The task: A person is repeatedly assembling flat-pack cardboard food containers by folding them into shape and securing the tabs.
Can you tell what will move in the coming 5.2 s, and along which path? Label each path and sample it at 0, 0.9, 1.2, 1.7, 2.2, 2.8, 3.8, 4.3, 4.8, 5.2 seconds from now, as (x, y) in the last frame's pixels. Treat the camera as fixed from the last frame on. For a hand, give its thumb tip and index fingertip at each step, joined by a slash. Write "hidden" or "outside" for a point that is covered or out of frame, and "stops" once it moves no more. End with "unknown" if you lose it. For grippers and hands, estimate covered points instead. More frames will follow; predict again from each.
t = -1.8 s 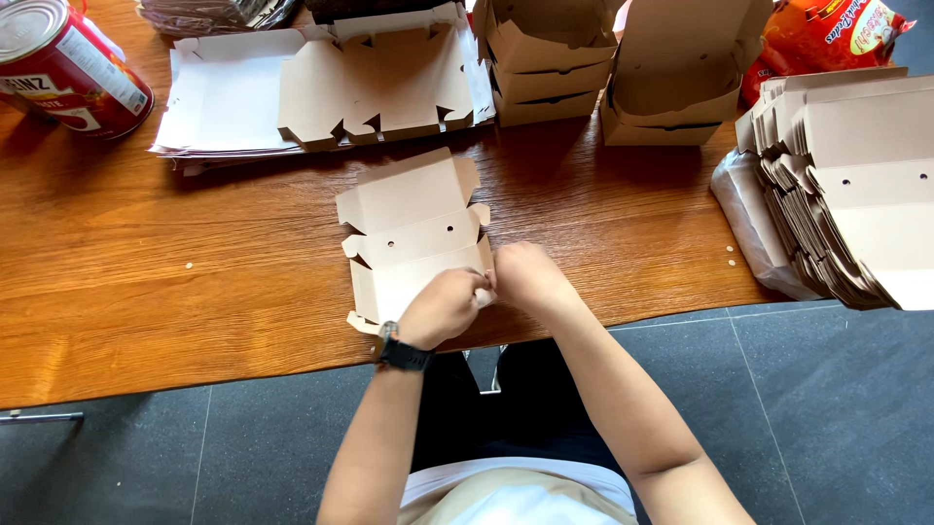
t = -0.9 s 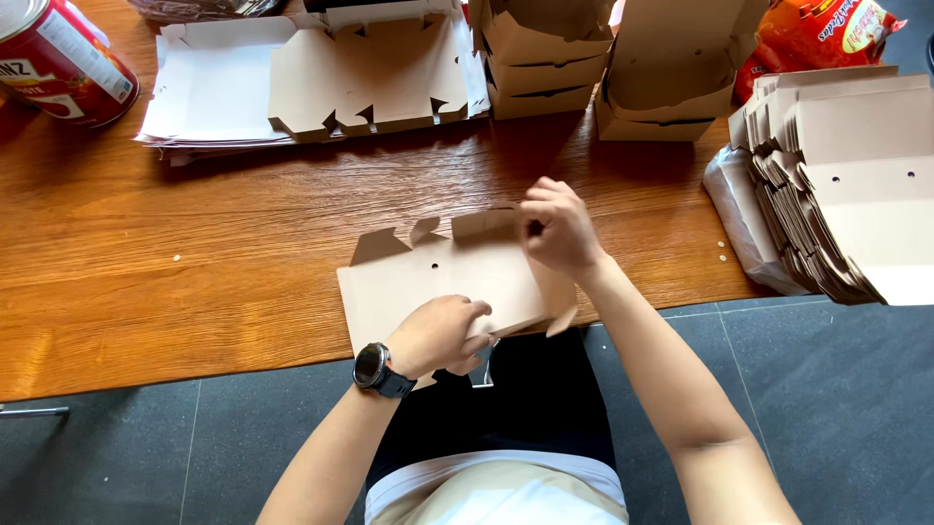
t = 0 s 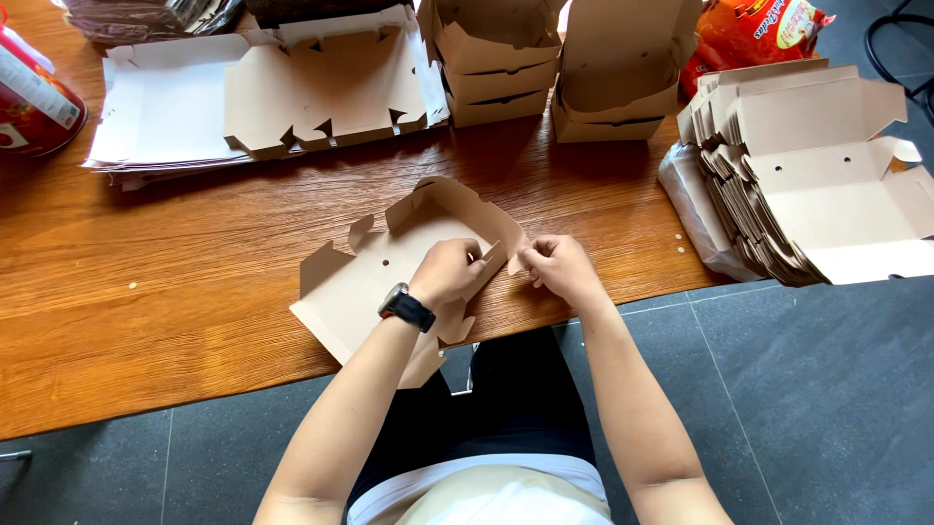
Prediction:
brown cardboard food box: (413, 277) (411, 278) (409, 278) (409, 280) (410, 280) (412, 293) (418, 309) (419, 322) (412, 328) (410, 328)
left hand: (483, 264)/(480, 263) (479, 266)/(483, 263) (474, 259)/(486, 258) (487, 261)/(497, 252) (487, 263)/(500, 249) (488, 271)/(494, 270) (486, 270)/(481, 273) (472, 291)/(472, 290) stops
right hand: (524, 252)/(524, 263) (498, 251)/(500, 263) (494, 251)/(497, 261) (500, 254)/(502, 271) (494, 258)/(489, 272) (502, 261)/(496, 250) (497, 328)/(499, 336) (497, 292)/(493, 294) (483, 291)/(480, 296) (477, 297)/(477, 298)

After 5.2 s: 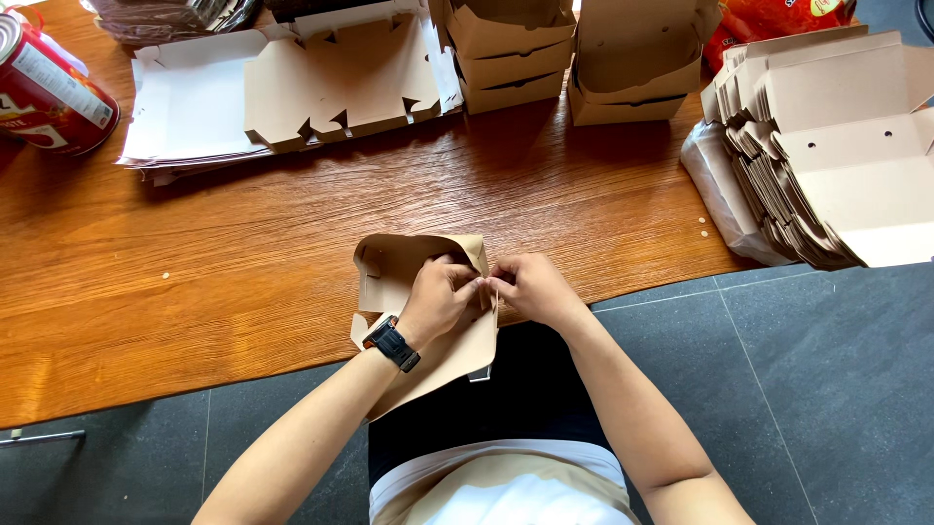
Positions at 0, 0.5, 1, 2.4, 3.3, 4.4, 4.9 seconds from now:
brown cardboard food box: (423, 315) (436, 332) (428, 313) (451, 300) (427, 205) (411, 237) (405, 242)
left hand: (480, 283)/(483, 283) (488, 288)/(489, 290) (492, 280)/(478, 280) (401, 323)/(408, 325) (436, 276)/(438, 279) (454, 261)/(462, 260) (469, 273)/(472, 258)
right hand: (489, 284)/(489, 285) (507, 291)/(507, 298) (497, 281)/(499, 285) (490, 247)/(483, 243) (501, 254)/(498, 244) (479, 259)/(479, 276) (473, 258)/(477, 269)

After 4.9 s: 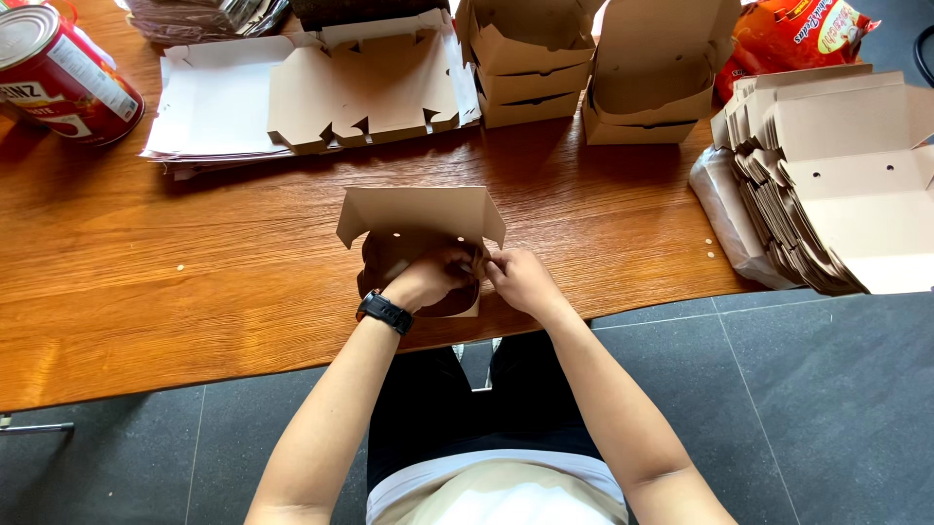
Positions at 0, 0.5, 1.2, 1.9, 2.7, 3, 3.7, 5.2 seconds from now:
brown cardboard food box: (420, 246) (427, 244) (426, 248) (423, 244) (434, 270) (431, 264) (427, 254) (434, 232)
left hand: (481, 280)/(483, 266) (483, 279)/(488, 269) (477, 269)/(484, 259) (473, 269)/(484, 262) (396, 302)/(386, 272) (389, 299)/(378, 263) (415, 358)/(375, 271) (426, 319)/(385, 276)
right hand: (486, 265)/(489, 277) (489, 266)/(491, 273) (491, 261)/(498, 277) (477, 267)/(491, 269) (489, 264)/(505, 268) (490, 257)/(489, 263) (443, 325)/(444, 324) (438, 314)/(441, 306)

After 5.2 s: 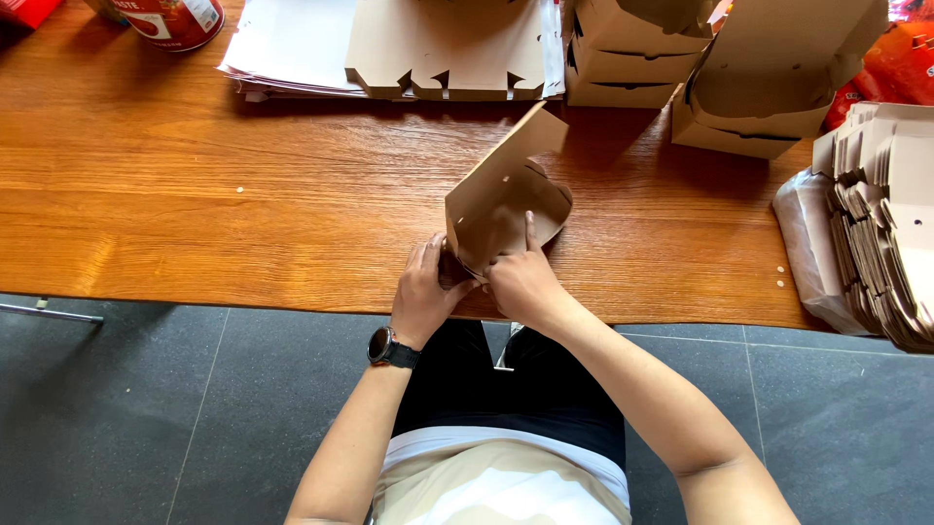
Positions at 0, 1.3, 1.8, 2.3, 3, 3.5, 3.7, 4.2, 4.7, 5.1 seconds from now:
brown cardboard food box: (504, 201) outside (800, 26) (800, 31) (809, 25) stops
flat brown cardboard box blank: (915, 222) (915, 222) (915, 222) (915, 222) (915, 222) outside outside outside outside outside
left hand: (477, 287)/(446, 236) (721, 128)/(722, 99) (708, 141)/(710, 120) (714, 144)/(714, 122) (769, 170)/(785, 162) (917, 259)/(933, 251) (917, 259)/(920, 253) (909, 259)/(915, 246) outside/(930, 143) outside
right hand: (489, 285)/(492, 278) (875, 103)/(864, 121) (821, 105)/(814, 110) (805, 105)/(797, 116) outside outside outside outside outside outside

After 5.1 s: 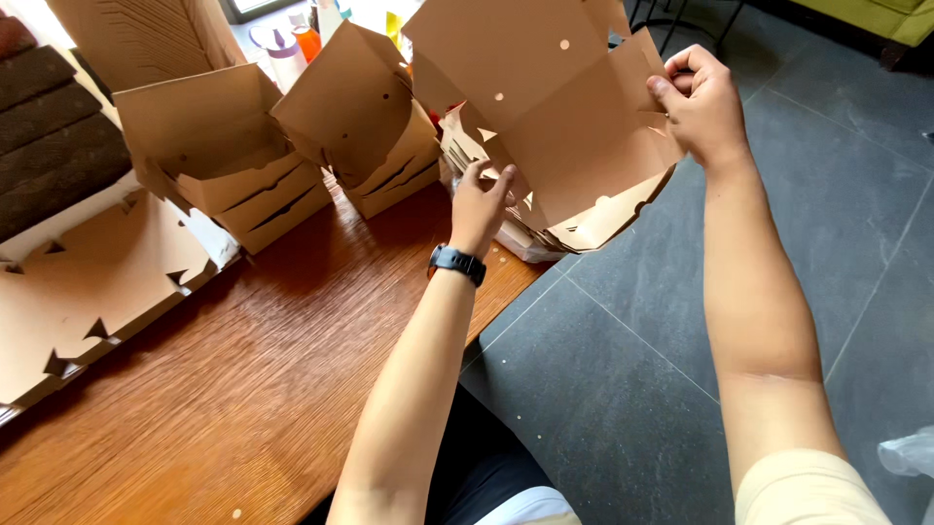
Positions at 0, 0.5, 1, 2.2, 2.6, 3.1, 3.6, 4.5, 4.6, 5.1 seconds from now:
flat brown cardboard box blank: (547, 109) (566, 140) (562, 115) (253, 418) (255, 410) (235, 397) (225, 398) (218, 392) stops
left hand: (513, 167)/(496, 161) (535, 175)/(524, 183) (505, 151)/(509, 156) (199, 478)/(162, 471) (352, 356)/(325, 371) (306, 341)/(305, 346) (308, 347)/(307, 350) (307, 343)/(304, 342) (308, 341)/(305, 339) (313, 333)/(307, 329)
right hand: (652, 78)/(667, 82) (632, 141)/(637, 136) (640, 109)/(643, 106) (350, 378)/(358, 377) (375, 439)/(397, 417) (332, 329)/(334, 329) (311, 337)/(312, 335) (309, 341)/(317, 338) (311, 334)/(320, 336) (307, 341)/(316, 341)

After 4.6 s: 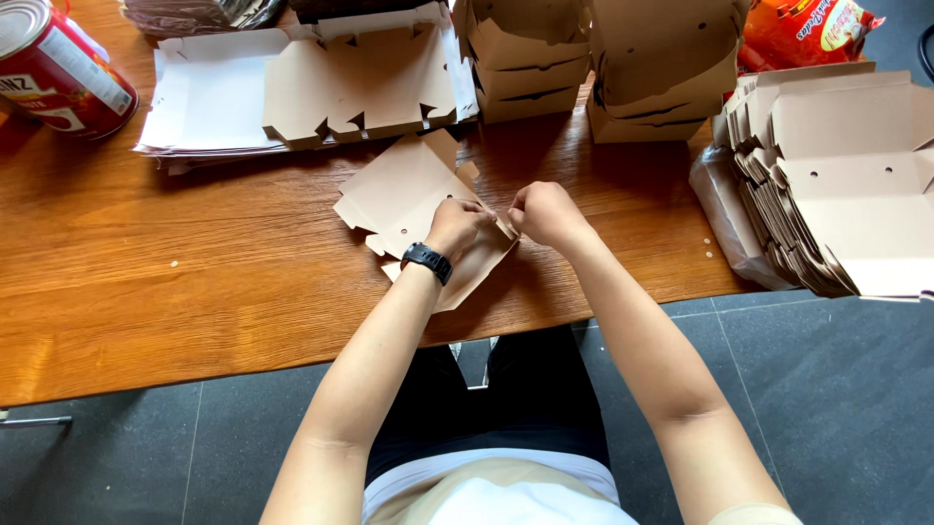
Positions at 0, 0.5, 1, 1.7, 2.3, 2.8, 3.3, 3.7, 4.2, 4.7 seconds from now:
left hand: (498, 221)/(495, 217) (504, 217)/(498, 211) (452, 243)/(478, 250) (454, 282)/(456, 280) (462, 269)/(463, 269) (458, 271)/(464, 277) (464, 271)/(469, 271) (469, 273)/(471, 275) (472, 275)/(471, 276) (475, 263)/(478, 265)
right hand: (511, 216)/(515, 222) (503, 219)/(507, 224) (508, 205)/(513, 212) (486, 291)/(475, 282) (500, 279)/(490, 269) (493, 266)/(487, 260) (499, 260)/(502, 255) (498, 264)/(502, 257) (495, 269)/(494, 264) (499, 258)/(502, 256)

